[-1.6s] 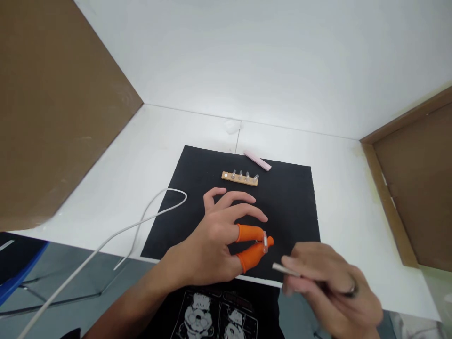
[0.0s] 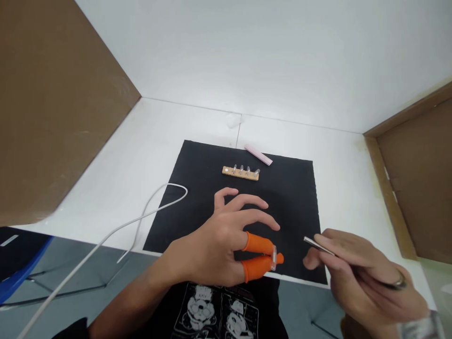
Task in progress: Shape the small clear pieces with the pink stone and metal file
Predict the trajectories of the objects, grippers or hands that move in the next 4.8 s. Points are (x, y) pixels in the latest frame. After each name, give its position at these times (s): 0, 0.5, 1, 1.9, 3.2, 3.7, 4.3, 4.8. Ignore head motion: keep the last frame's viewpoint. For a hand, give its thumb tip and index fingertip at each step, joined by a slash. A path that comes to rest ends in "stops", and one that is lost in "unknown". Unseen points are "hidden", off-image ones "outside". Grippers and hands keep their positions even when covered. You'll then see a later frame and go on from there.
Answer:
thin nail file: (325, 250) (317, 258) (320, 257) (301, 271) (320, 250) (303, 277) (316, 278) (325, 251)
right hand: (310, 257)/(315, 242) (305, 257)/(297, 252) (312, 258)/(306, 257) (302, 266)/(292, 266) (310, 247)/(299, 249) (308, 265)/(297, 272) (316, 279)/(304, 259) (313, 261)/(314, 248)

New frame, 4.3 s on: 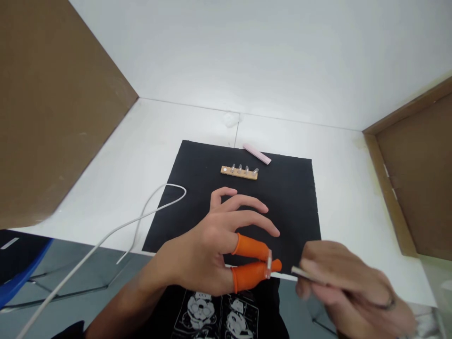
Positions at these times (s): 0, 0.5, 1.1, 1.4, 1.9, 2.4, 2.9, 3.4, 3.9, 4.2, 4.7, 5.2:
thin nail file: (312, 278) (322, 251) (303, 272) (321, 252) (302, 265) (288, 277) (295, 259) (302, 239) (319, 244) (314, 251) (319, 236) (315, 251)
clear nail tip on stand: (269, 264) (268, 262) (267, 255) (270, 256) (269, 254) (267, 253) (266, 246) (266, 245) (267, 250) (268, 252) (268, 250) (267, 254)
left hand: (270, 259)/(265, 267) (268, 258)/(264, 265) (269, 254)/(263, 260) (269, 254)/(266, 259) (270, 253)/(265, 259) (271, 250)/(266, 259) (267, 244)/(265, 251) (266, 242)/(264, 251) (269, 249)/(265, 256) (270, 251)/(265, 257) (270, 252)/(265, 256) (271, 254)/(266, 260)
right hand: (312, 278)/(300, 258) (310, 260)/(310, 247) (305, 270)/(289, 258) (312, 260)/(303, 246) (298, 262)/(288, 254) (289, 266)/(279, 269) (296, 249)/(284, 243) (295, 244)/(289, 233) (304, 250)/(303, 240) (305, 253)/(297, 248) (307, 240)/(300, 234) (307, 249)/(299, 246)

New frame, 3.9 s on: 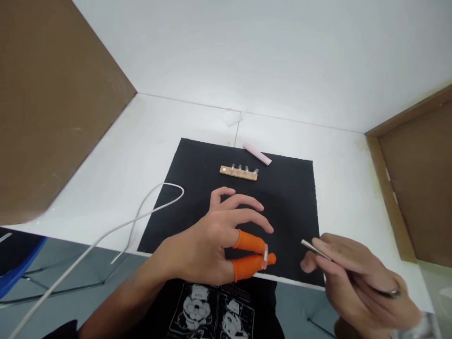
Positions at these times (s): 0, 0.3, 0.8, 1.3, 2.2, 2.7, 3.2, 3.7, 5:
thin nail file: (321, 253) (316, 260) (321, 245) (317, 260) (324, 328) outside (318, 314) (330, 283) (309, 270)
clear nail tip on stand: (266, 256) (267, 259) (266, 257) (266, 261) (270, 296) (260, 300) (255, 289) (254, 276) (252, 265)
left hand: (268, 255)/(263, 263) (269, 258)/(263, 264) (269, 258)/(263, 263) (270, 261)/(265, 267) (272, 296)/(269, 304) (261, 300)/(256, 309) (257, 290)/(254, 298) (255, 277)/(252, 284) (254, 266)/(249, 273)
right hand: (305, 258)/(305, 249) (305, 262)/(297, 258) (308, 248)/(301, 242) (308, 258)/(300, 255) (325, 310)/(310, 317) (310, 334)/outside (311, 311)/(295, 317) (305, 286)/(292, 294) (293, 269)/(283, 277)

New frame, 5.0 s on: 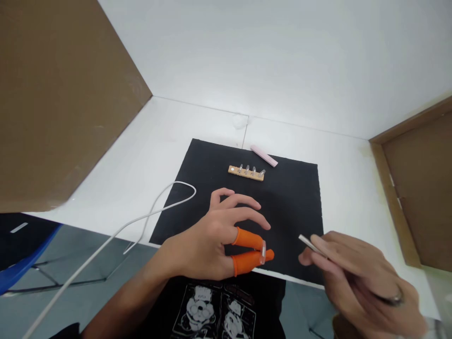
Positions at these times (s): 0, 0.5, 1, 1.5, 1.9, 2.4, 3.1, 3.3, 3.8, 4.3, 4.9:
thin nail file: (318, 250) (285, 281) (292, 259) (296, 169) (289, 171) (287, 173) (287, 174) (287, 175) (285, 175) (284, 174) (288, 171)
clear nail tip on stand: (263, 251) (267, 254) (257, 234) (226, 161) (231, 162) (230, 160) (229, 161) (229, 161) stops
left hand: (265, 252)/(260, 259) (267, 255)/(262, 259) (258, 238)/(253, 242) (227, 168)/(228, 167) (231, 170)/(232, 170) (231, 169)/(232, 167) (231, 172)/(230, 170) (232, 174)/(231, 170) (234, 182)/(231, 173) (234, 183)/(231, 175) (241, 186)/(237, 168)
right hand: (303, 251)/(295, 256) (291, 261)/(281, 267) (291, 249)/(286, 253) (296, 166)/(293, 174) (287, 167)/(288, 175) (285, 169)/(286, 177) (285, 171)/(284, 177) (284, 171)/(283, 178) (284, 172)/(282, 178) (282, 171)/(281, 178) (288, 167)/(285, 174)

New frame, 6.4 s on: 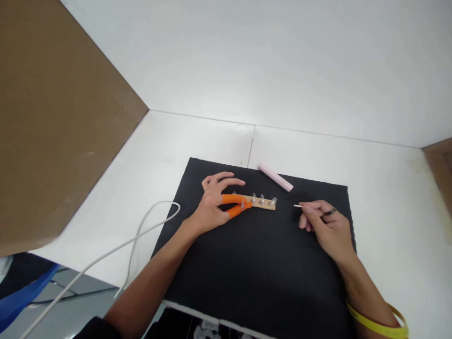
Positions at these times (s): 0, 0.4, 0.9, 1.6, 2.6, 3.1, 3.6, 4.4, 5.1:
thin nail file: (304, 206) (309, 206) (317, 229) outside outside (326, 326) outside outside outside
clear nail tip on stand: (243, 205) (229, 206) (235, 255) (252, 295) outside outside outside outside outside
left hand: (243, 202)/(244, 204) (236, 203)/(233, 205) (247, 243)/(245, 242) (261, 275)/(262, 273) (266, 325)/(264, 326) (268, 324)/(270, 325) (276, 329)/(276, 332) (280, 332)/(279, 334) (281, 325)/(279, 322)
right hand: (303, 204)/(298, 209) (309, 204)/(305, 207) (316, 230)/(311, 225) outside/(295, 337) outside (311, 332)/outside outside outside outside

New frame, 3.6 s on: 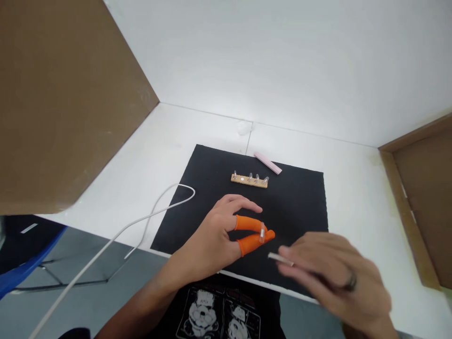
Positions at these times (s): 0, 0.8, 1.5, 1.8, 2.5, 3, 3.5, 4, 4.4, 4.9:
thin nail file: (286, 261) (282, 271) (289, 252) (313, 224) (274, 274) (287, 254) (309, 233) (314, 249) (315, 237) (305, 248)
right hand: (286, 249)/(283, 254) (293, 254)/(284, 260) (293, 246)/(285, 250) (309, 229)/(306, 229) (292, 260)/(284, 263) (293, 251)/(285, 255) (304, 237)/(299, 241) (308, 241)/(301, 245) (312, 236)/(308, 239) (302, 241)/(296, 247)

